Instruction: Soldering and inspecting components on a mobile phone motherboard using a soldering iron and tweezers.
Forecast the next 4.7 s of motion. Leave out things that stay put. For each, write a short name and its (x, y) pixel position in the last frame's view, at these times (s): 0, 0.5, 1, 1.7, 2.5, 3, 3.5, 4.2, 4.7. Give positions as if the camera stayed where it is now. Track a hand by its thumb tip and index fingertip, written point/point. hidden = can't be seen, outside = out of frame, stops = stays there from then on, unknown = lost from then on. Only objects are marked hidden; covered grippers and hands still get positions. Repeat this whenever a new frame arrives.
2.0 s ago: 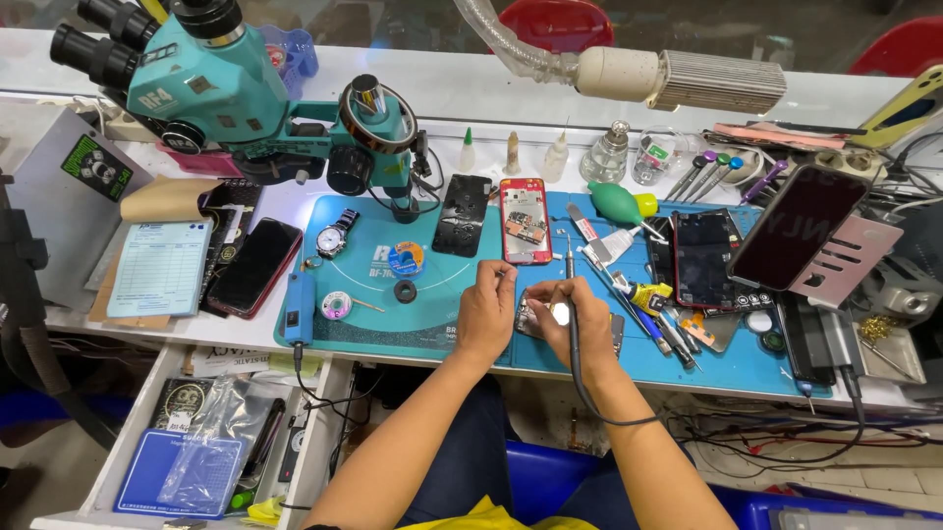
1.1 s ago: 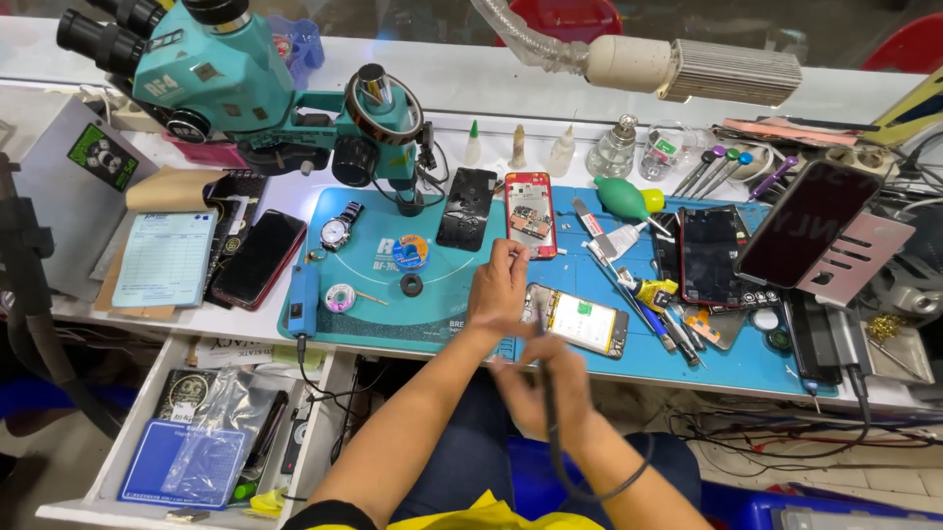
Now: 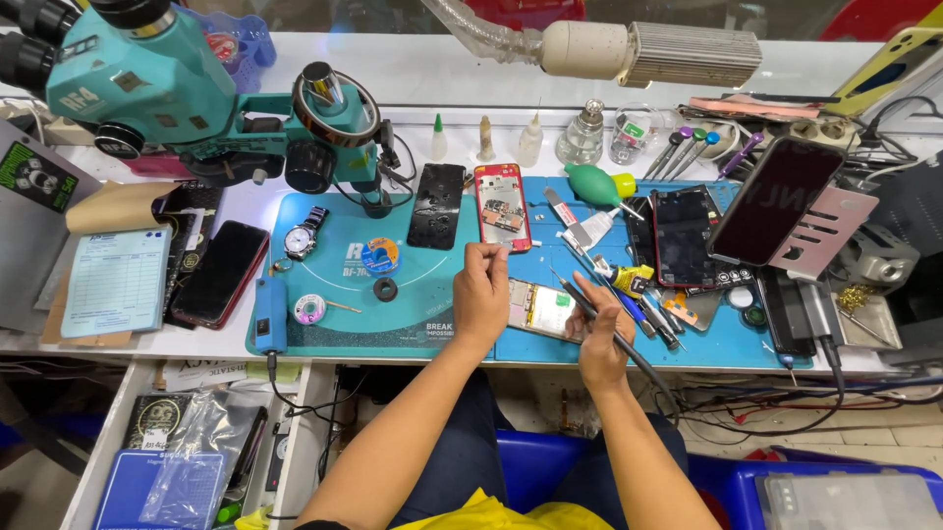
black corded soldering iron: (607, 327) (598, 298) (587, 297) (584, 299) (583, 299) (581, 300) (577, 299) (610, 290) (610, 289)
left hand: (500, 251)/(498, 255) (495, 237)/(492, 241) (498, 238)/(495, 243) (496, 238)/(492, 242) (495, 238)/(492, 242) (495, 237)/(492, 241) (496, 237)/(492, 241) (520, 252)/(519, 257) (516, 249)/(514, 254)
right hand: (615, 305)/(576, 277) (570, 273)/(563, 264) (562, 273)/(560, 275) (555, 276)/(554, 274) (554, 274)/(552, 271) (551, 274)/(550, 272) (547, 275)/(546, 273) (588, 264)/(584, 270) (591, 264)/(584, 268)

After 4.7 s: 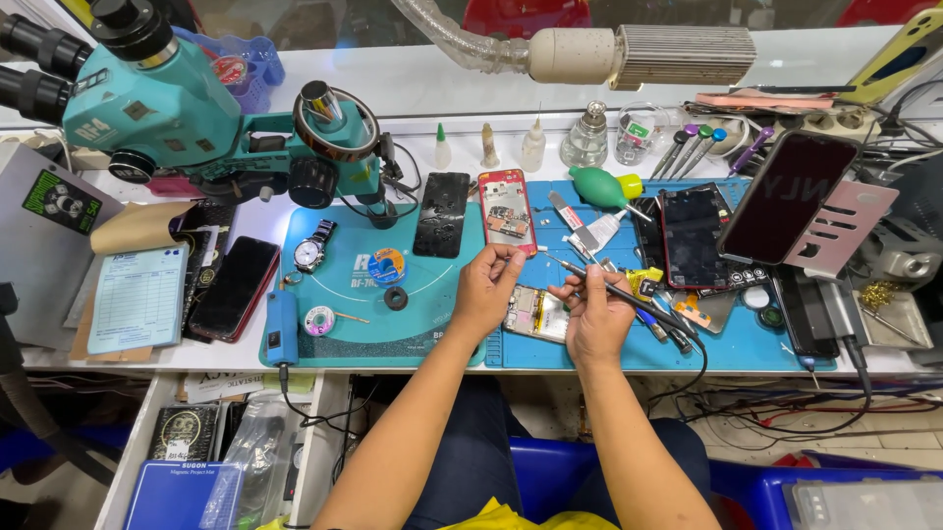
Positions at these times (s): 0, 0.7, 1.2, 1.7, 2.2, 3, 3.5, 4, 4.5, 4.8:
black corded soldering iron: (619, 293) (617, 294) (616, 293) (617, 293) (898, 350) (623, 355) (608, 336) (603, 324) (608, 340) (598, 337)
opened phone with exposed battery and motherboard: (548, 317) (548, 317) (548, 317) (548, 317) (548, 317) (563, 319) (559, 318) (555, 314) (561, 304) (559, 293)
left hand: (520, 255)/(519, 260) (528, 265)/(525, 265) (529, 265)/(526, 266) (525, 263)/(524, 265) (454, 272)/(455, 273) (526, 311)/(524, 310) (522, 300)/(520, 300) (516, 293)/(513, 295) (516, 307)/(513, 310) (518, 297)/(517, 299)
right hand: (598, 268)/(591, 272) (592, 270)/(587, 274) (591, 269)/(587, 274) (595, 270)/(591, 273) (884, 315)/(892, 322) (610, 345)/(609, 331) (575, 345)/(588, 324) (575, 343)/(581, 312) (564, 337)/(597, 329) (551, 329)/(591, 329)

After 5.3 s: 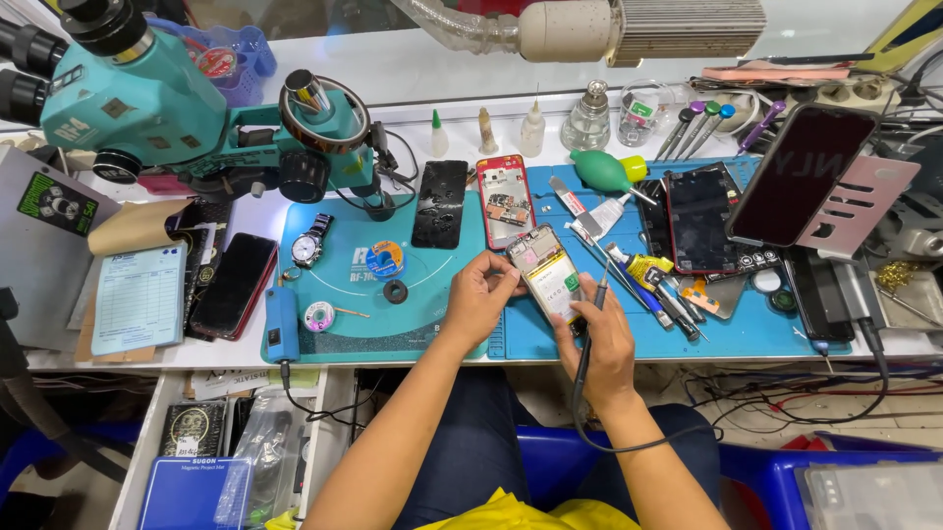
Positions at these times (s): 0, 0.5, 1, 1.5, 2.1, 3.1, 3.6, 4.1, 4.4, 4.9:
black corded soldering iron: (592, 327) (605, 303) (597, 309) (599, 312) (613, 309) (611, 309) (607, 309) (594, 327) (609, 317) (610, 317)
right hand: (556, 315)/(573, 306) (577, 278)/(570, 270) (567, 283)/(570, 278) (561, 272)/(596, 260) (566, 261)/(619, 258) (566, 262)/(613, 256) (573, 269)/(606, 263) (577, 307)/(581, 286) (583, 292)/(579, 286) (568, 288)/(564, 288)

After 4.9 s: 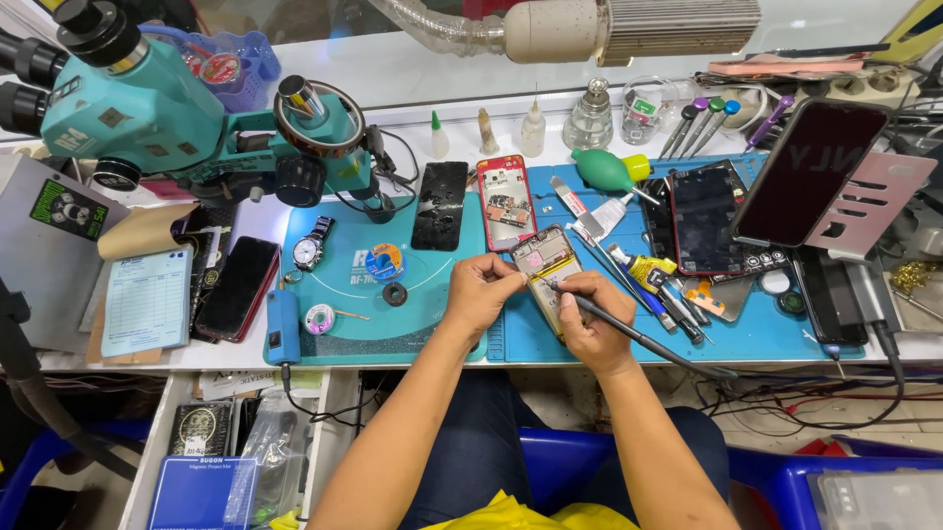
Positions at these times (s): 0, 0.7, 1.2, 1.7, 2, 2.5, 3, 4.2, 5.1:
right hand: (564, 289)/(561, 289) (566, 282)/(560, 285) (565, 284)/(559, 287) (567, 281)/(560, 287) (568, 277)/(558, 285) (567, 276)/(557, 285) (593, 282)/(584, 278) (545, 307)/(588, 288) (545, 307)/(586, 287)

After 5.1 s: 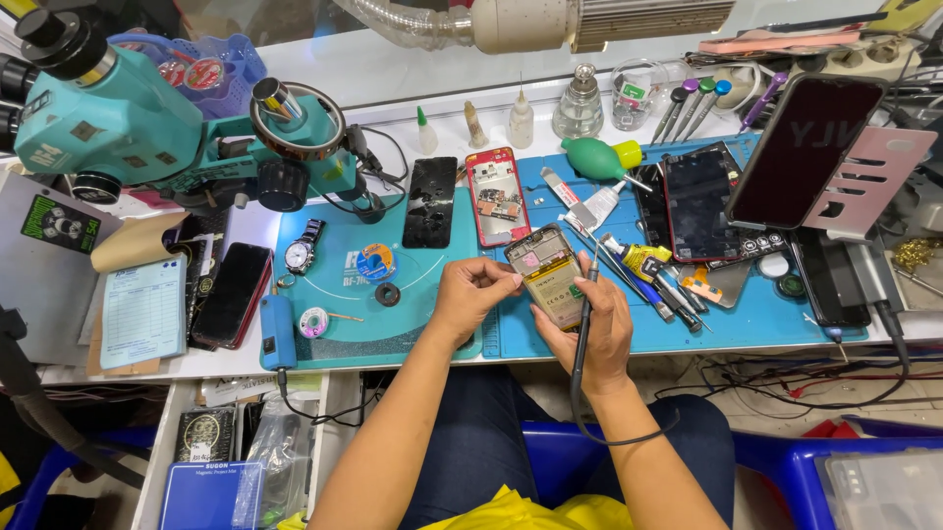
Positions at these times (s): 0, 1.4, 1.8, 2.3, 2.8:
black corded soldering iron: (586, 314) (610, 297) (610, 285) stops
right hand: (536, 303)/(576, 281) (574, 269)/(564, 276) (567, 266)/(560, 271) (561, 264)/(554, 271) (559, 264)/(551, 272)

